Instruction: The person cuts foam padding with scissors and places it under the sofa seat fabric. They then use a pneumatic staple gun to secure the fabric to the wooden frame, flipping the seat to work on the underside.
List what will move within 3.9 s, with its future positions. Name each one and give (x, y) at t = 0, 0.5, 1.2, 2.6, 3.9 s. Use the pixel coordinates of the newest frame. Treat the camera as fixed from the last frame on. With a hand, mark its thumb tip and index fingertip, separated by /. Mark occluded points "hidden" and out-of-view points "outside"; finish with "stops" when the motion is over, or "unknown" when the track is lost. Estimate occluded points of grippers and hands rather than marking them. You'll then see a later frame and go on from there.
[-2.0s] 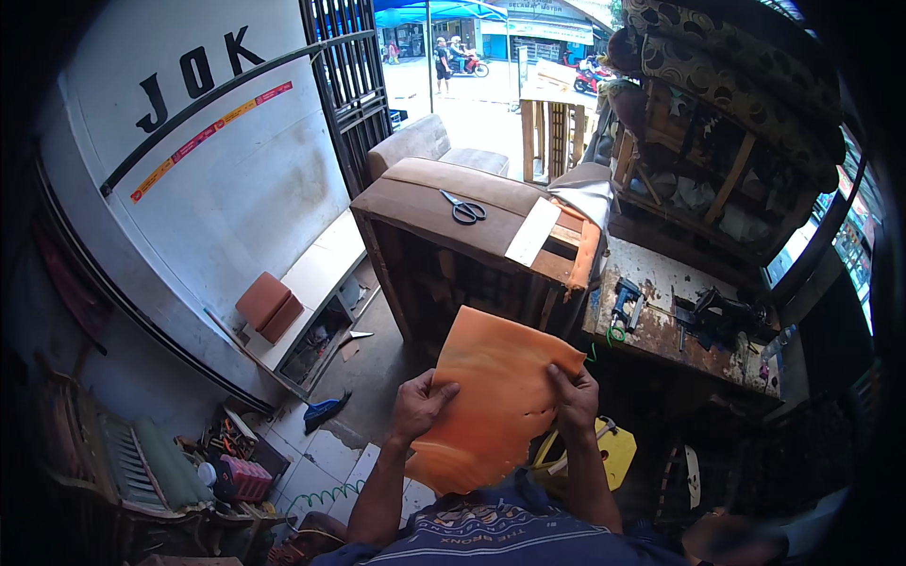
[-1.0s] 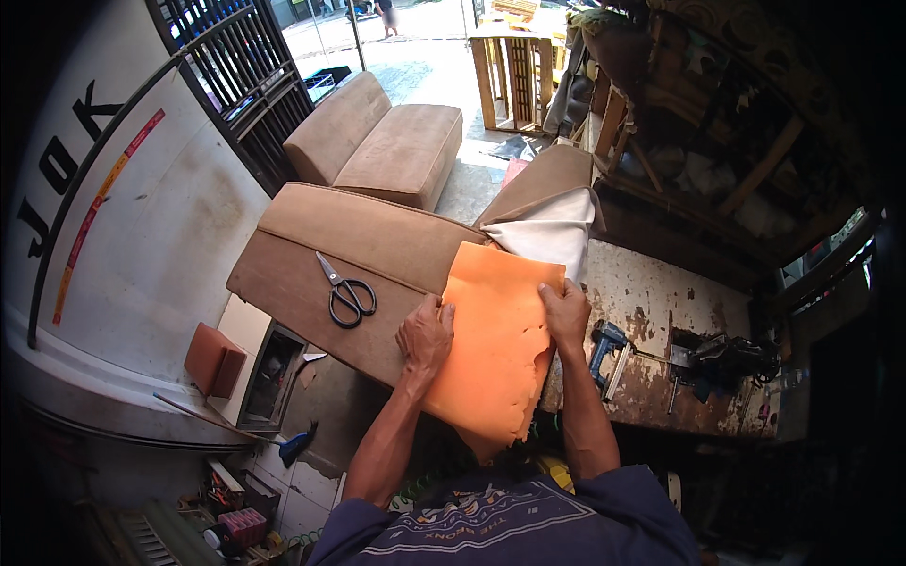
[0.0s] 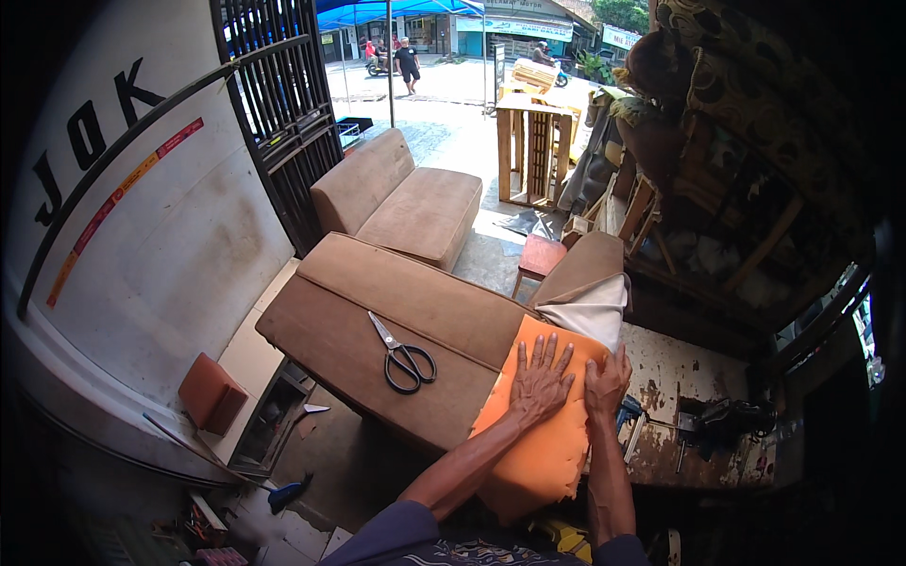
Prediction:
blue pneumatic staple gun: (628, 415) (628, 415) (628, 415) (644, 362) (621, 419)
left hand: (570, 375)/(569, 343) (578, 376)/(574, 346) (573, 381)/(578, 353) (586, 382)/(578, 343) (556, 506)/(566, 467)
right hand: (592, 362)/(606, 348) (595, 358)/(605, 338) (604, 348)/(604, 345) (643, 378)/(641, 381) (633, 440)/(635, 434)

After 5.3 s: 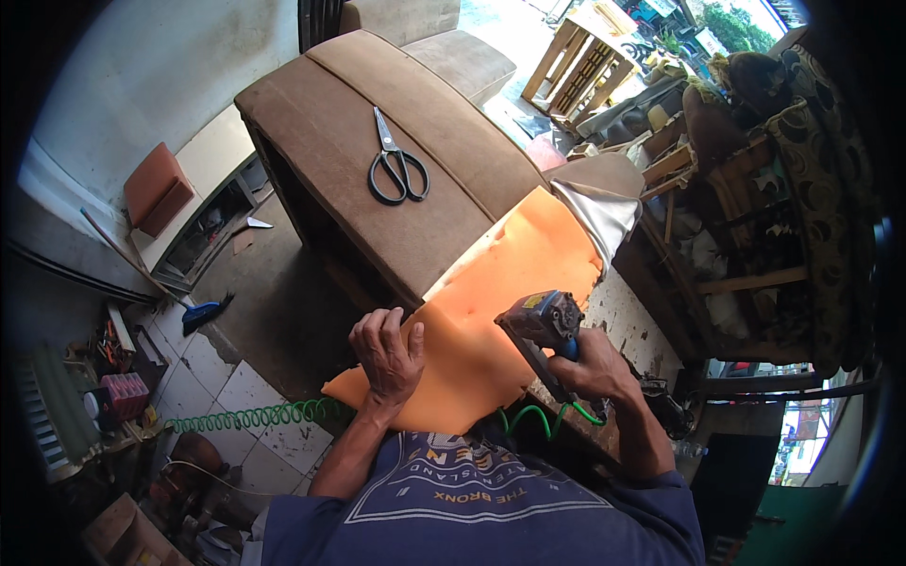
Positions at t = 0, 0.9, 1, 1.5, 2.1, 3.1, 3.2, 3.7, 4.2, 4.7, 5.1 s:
orange foam sheet: (478, 314) (509, 294) (503, 296) (492, 306) (494, 301) (492, 295) (492, 295) (492, 295) (498, 298) (493, 310) (494, 307)
black-handled scissors: (392, 158) (392, 158) (392, 158) (392, 158) (392, 158) (380, 189) (396, 188) (578, 363) (567, 436) (526, 401) (520, 387)
blue pneumatic staple gun: (546, 334) (587, 334) (606, 281) (585, 222) (590, 232) (587, 365) (592, 366) (574, 370) stops
left hand: (432, 329)/(415, 317) (513, 336)/(507, 309) (531, 299)/(524, 261) (544, 254)/(536, 213) (541, 250)/(530, 208) (393, 174)/(383, 177) (405, 185)/(396, 183) (511, 386)/(513, 354) (433, 348)/(408, 304) (413, 354)/(404, 339) (412, 352)/(405, 339)
right hand: (553, 363)/(551, 349) (598, 358)/(596, 355) (613, 309)/(606, 312) (589, 241)/(590, 251) (597, 254)/(595, 264) (575, 338)/(586, 333) (577, 336)/(586, 329) (545, 402)/(558, 355) (561, 451)/(552, 424) (531, 413)/(520, 412) (524, 392)/(517, 400)

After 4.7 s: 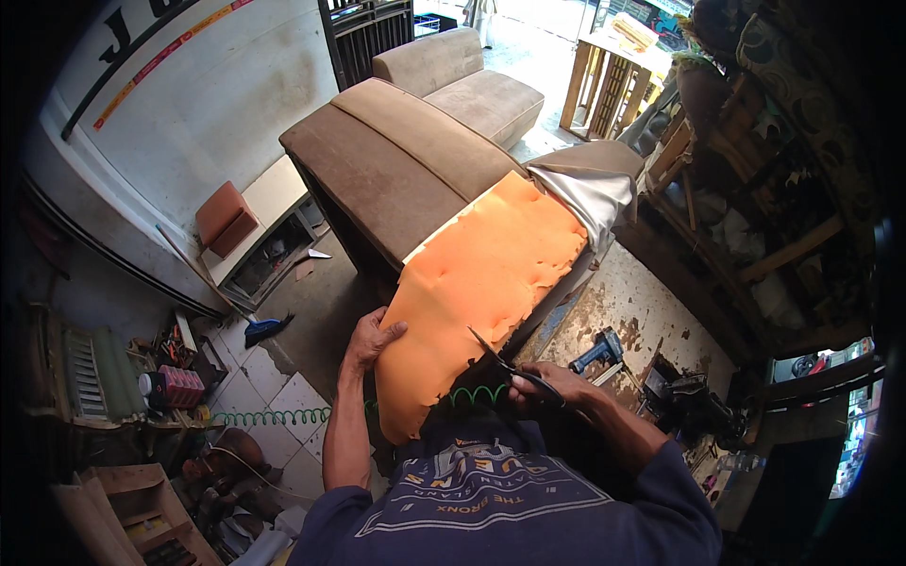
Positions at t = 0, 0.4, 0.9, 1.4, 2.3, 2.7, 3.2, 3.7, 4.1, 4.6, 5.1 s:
orange foam sheet: (478, 283) (479, 280) (480, 278) (477, 280) (497, 257) (497, 257) (497, 257) (497, 257) (497, 257) hidden hidden
orange foam offcut: hidden hidden hidden hidden (350, 378) (188, 451) hidden hidden hidden hidden hidden
black-handled scissors: (512, 371) (500, 354) (476, 333) (460, 348) (481, 276) (646, 383) (655, 364) (645, 374) (634, 383) (622, 393) (622, 393)
brown upholstery fabric flap: (592, 184) (592, 184) (592, 184) (592, 184) (592, 184) (592, 184) (592, 184) (592, 192) (586, 177) (491, 244) (493, 255)
left hand: (407, 323)/(407, 317) (405, 320)/(407, 316) (393, 306)/(409, 316) (394, 300)/(408, 314) (320, 342)/(328, 353) (181, 438)/(181, 439) (134, 516)/(127, 518) (304, 372)/(301, 366) (309, 273)/(315, 273) (416, 246)/(422, 256) (403, 236)/(407, 251)
right hand: (515, 380)/(515, 390) (503, 355)/(508, 374) (481, 330)/(502, 358) (484, 329)/(502, 362) (516, 288)/(514, 299) (617, 371)/(632, 382) (633, 354)/(644, 357) (617, 194)/(640, 190) (616, 235)/(619, 242) (406, 296)/(421, 287) (512, 367)/(485, 346)

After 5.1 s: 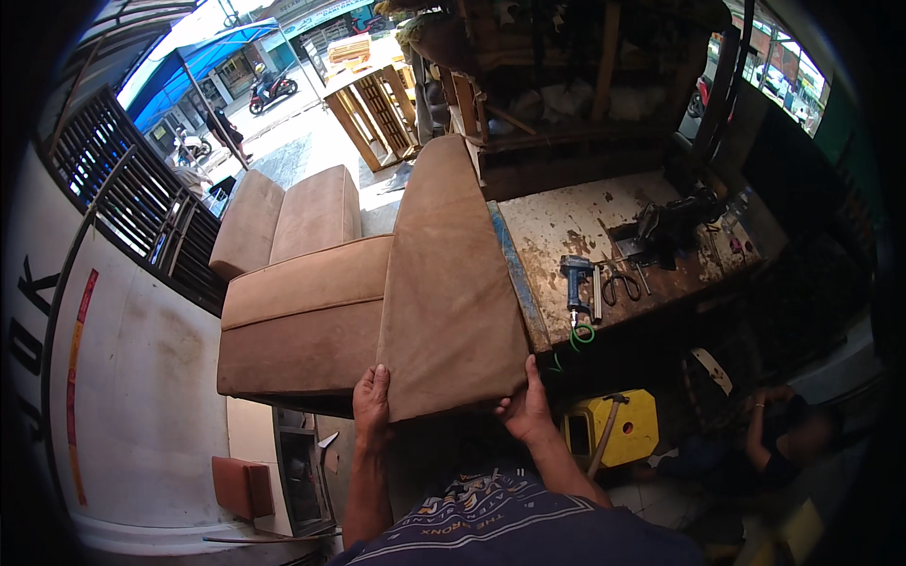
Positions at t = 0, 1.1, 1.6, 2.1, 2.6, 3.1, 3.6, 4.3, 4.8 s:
blue pneumatic staple gun: (578, 283) (578, 283) (578, 283) (578, 283) (578, 283) (578, 283) (576, 274) (601, 310) (538, 436)
brown upholstery fabric flap: (450, 311) (472, 307) (468, 303) (471, 306) (462, 307) (442, 290) (441, 283) (427, 285) (445, 318)
left hand: (379, 367)/(392, 373) (482, 376)/(481, 362) (482, 386)/(476, 383) (479, 395)/(475, 389) (513, 372)/(526, 332) (515, 384)/(532, 341) (509, 375)/(532, 341) (521, 363)/(539, 334) (502, 358)/(527, 328)
right hand: (542, 356)/(510, 367) (529, 376)/(523, 405) (517, 390)/(515, 416) (504, 396)/(499, 421) (515, 399)/(508, 421) (519, 402)/(517, 421) (575, 293)/(589, 281) (591, 312)/(598, 306) (524, 444)/(541, 429)

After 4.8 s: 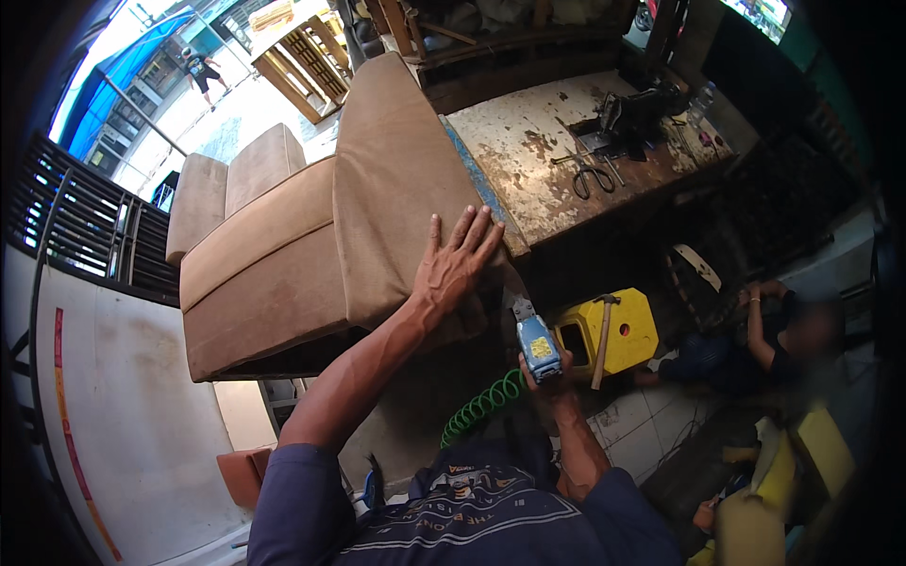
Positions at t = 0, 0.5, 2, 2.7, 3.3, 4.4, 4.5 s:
blue pneumatic staple gun: (537, 344) (491, 323) (573, 338) (515, 331) (496, 317) (530, 365) (530, 362)
brown upholstery fabric flap: (403, 219) (407, 208) (411, 214) (410, 209) (409, 204) (464, 247) (458, 246)
left hand: (478, 263)/(500, 223) (478, 279)/(494, 219) (488, 305)/(484, 312) (466, 289)/(463, 295) (466, 279)/(463, 283) (507, 302)/(494, 297) (507, 301)/(496, 298)
right hand: (521, 358)/(537, 338) (480, 336)/(495, 310) (552, 353)/(561, 347) (530, 327)/(522, 304) (517, 305)/(513, 295) (517, 378)/(519, 382) (516, 374)/(519, 378)

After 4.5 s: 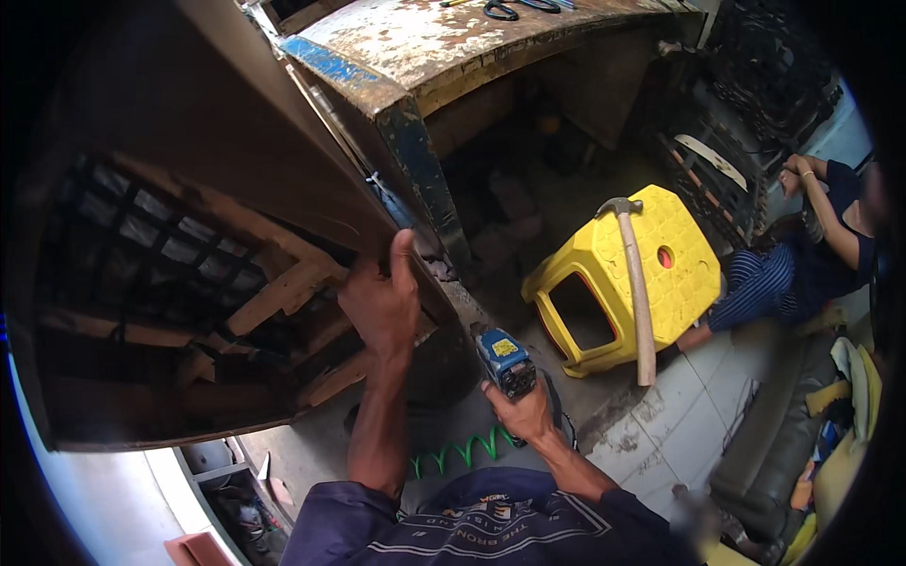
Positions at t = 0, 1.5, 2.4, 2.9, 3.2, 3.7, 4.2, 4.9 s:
blue pneumatic staple gun: (504, 359) (444, 260) (409, 162) (252, 78) (343, 140) (378, 184) (391, 223) (425, 237)
brown upholstery fabric flap: (255, 134) (213, 80) (187, 73) (173, 42) (208, 40) (232, 36) (243, 25) (290, 47)
left hand: (403, 231)/(384, 237) (302, 185)/(252, 183) (194, 117)/(203, 122) (209, 122)/(205, 113) (271, 165)/(261, 154) (318, 193)/(304, 184) (326, 209)/(316, 207) (403, 273)/(385, 268)
right hand: (486, 388)/(494, 392) (440, 286)/(420, 239) (403, 221)/(403, 185) (281, 134)/(257, 85) (349, 196)/(330, 158) (391, 222)/(337, 164) (407, 251)/(366, 201) (428, 270)/(418, 242)

